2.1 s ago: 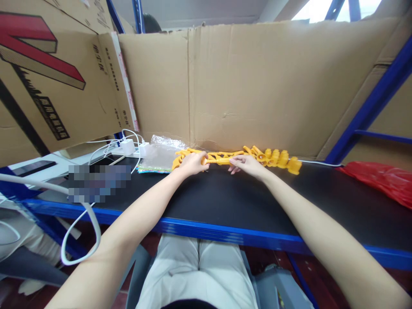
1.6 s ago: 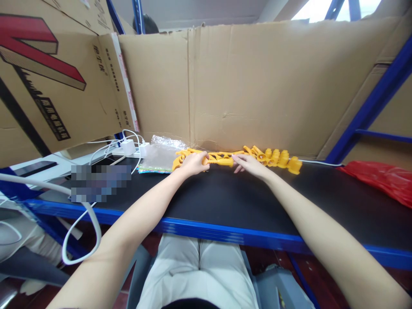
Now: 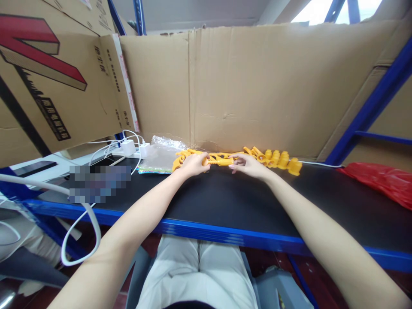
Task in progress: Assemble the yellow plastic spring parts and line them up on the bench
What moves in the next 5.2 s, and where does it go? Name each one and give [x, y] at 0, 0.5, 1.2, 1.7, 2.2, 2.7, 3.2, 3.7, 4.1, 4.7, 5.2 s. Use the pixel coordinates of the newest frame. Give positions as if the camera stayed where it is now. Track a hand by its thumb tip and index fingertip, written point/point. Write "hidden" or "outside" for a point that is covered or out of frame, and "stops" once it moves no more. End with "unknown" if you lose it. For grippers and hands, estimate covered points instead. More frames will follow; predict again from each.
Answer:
yellow plastic tube with T-handle: [220, 161] [220, 160] [250, 151] [248, 151] stops
yellow plastic tube: [294, 167] [294, 167] [294, 167] [294, 167] [294, 167] [280, 169] [267, 171] [253, 173] [234, 172] [233, 168] [231, 167]
left hand: [208, 165]/[208, 159] [212, 165]/[211, 153] [208, 163]/[210, 153] [207, 164]/[210, 154] [207, 164]/[210, 155] [200, 165]/[205, 166] [198, 167]/[204, 166] [200, 165]/[203, 161] [196, 163]/[198, 160] [201, 157]/[200, 153] [206, 164]/[205, 162]
right hand: [230, 166]/[228, 160] [230, 165]/[230, 159] [253, 154]/[261, 154] [247, 158]/[254, 156] [249, 157]/[253, 157] [295, 155]/[301, 148] unknown

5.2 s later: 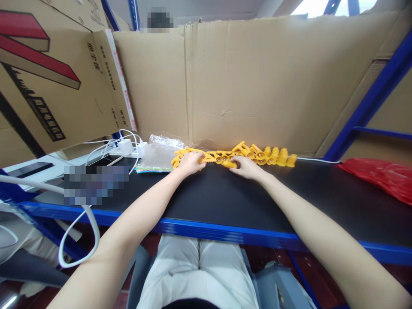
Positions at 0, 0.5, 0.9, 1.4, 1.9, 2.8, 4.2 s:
yellow T-shaped plunger: [202, 160] [202, 160] [202, 160] [211, 163] [211, 163] [209, 160] [208, 160]
right hand: [231, 169]/[229, 165] [234, 168]/[232, 163] [234, 167]/[233, 163] [230, 166]/[227, 161] [228, 165]/[226, 160] [230, 155]/[229, 158] [228, 162]/[229, 159]

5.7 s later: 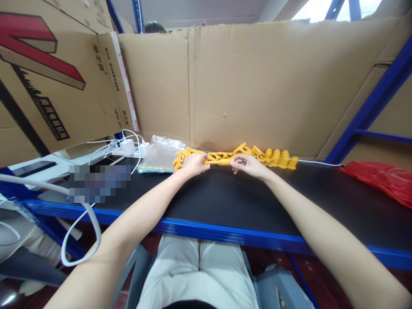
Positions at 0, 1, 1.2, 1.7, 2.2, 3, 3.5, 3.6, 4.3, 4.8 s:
right hand: [230, 164]/[232, 164] [230, 167]/[229, 159] [230, 166]/[229, 159] [227, 165]/[223, 160] [226, 168]/[225, 166] [224, 169]/[224, 164] [226, 169]/[224, 162] [226, 168]/[224, 162] [224, 169]/[226, 170] [226, 168]/[226, 160]

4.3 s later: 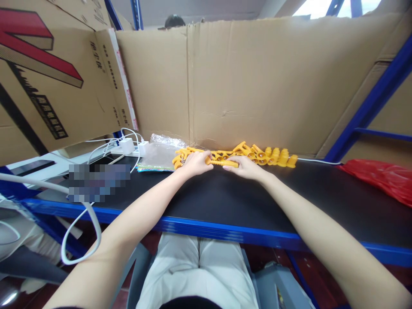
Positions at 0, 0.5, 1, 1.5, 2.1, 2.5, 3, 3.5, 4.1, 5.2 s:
yellow plastic tube: [230, 164] [228, 160] [228, 160] [229, 162] [229, 163] [230, 162] [231, 162] [230, 163] [229, 162] [244, 148]
yellow T-shaped plunger: [214, 162] [213, 160] [212, 160] [213, 160] [214, 161] [214, 161] [215, 161] [215, 163] [214, 161] [233, 143]
right hand: [223, 168]/[225, 168] [225, 166]/[225, 158] [227, 165]/[225, 158] [226, 166]/[224, 161] [225, 166]/[223, 163] [224, 166]/[224, 165] [224, 165]/[225, 166] [225, 164]/[228, 169] [225, 163]/[225, 163] [240, 149]/[246, 148]

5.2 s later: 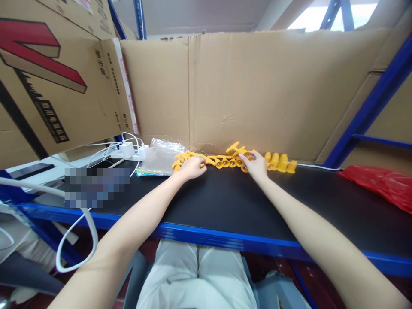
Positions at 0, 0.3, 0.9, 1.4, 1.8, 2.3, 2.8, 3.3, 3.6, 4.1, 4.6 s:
yellow plastic tube: [243, 153] [243, 159] [240, 161] stops
yellow T-shaped plunger: [233, 148] [233, 154] stops
yellow T-shaped plunger: hidden hidden hidden hidden [205, 159] [205, 154] [191, 142] [190, 143] [199, 161] [203, 168] [203, 168]
small metal spring: hidden hidden hidden hidden hidden hidden hidden hidden [194, 145] [199, 148] [202, 148]
left hand: [204, 167]/[206, 167] [203, 168]/[205, 168] [203, 168]/[206, 168] [193, 170]/[200, 169] [203, 169]/[205, 165] [200, 167]/[203, 165] [198, 158]/[197, 150] [193, 150]/[193, 146] [197, 146]/[197, 150] [205, 151]/[202, 155] [206, 153]/[204, 156]
right hand: [240, 154]/[245, 153] [235, 160]/[240, 159] [238, 158]/[238, 157] [240, 161]/[241, 155] [240, 162]/[241, 156] [238, 163]/[240, 157] [239, 163]/[240, 157] [241, 161]/[242, 155] [258, 154]/[257, 148] [288, 169]/[294, 159] [283, 174]/[285, 167]

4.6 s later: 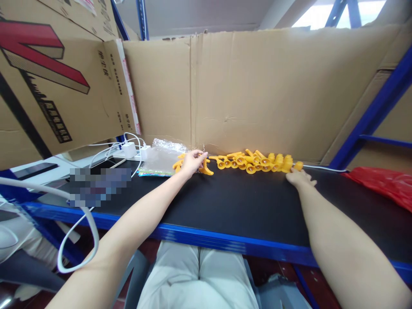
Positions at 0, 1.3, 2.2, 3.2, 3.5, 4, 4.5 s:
yellow plastic tube: [297, 167] [259, 134] [231, 150] [223, 164] [223, 163] [221, 164] [224, 165]
yellow T-shaped plunger: hidden hidden hidden hidden hidden [196, 159] [207, 166]
small metal spring: [204, 149] [211, 167] [211, 162] hidden hidden hidden hidden
left hand: [208, 153]/[206, 156] [218, 168]/[211, 173] [213, 164]/[208, 163] [195, 162]/[195, 164] [193, 162]/[193, 163] [197, 164]/[196, 163] [208, 168]/[208, 163]
right hand: [287, 175]/[288, 168] [256, 141]/[262, 133] [233, 156]/[232, 146] [228, 169]/[223, 162] [228, 169]/[223, 161] [226, 170]/[221, 163] [230, 170]/[225, 164]

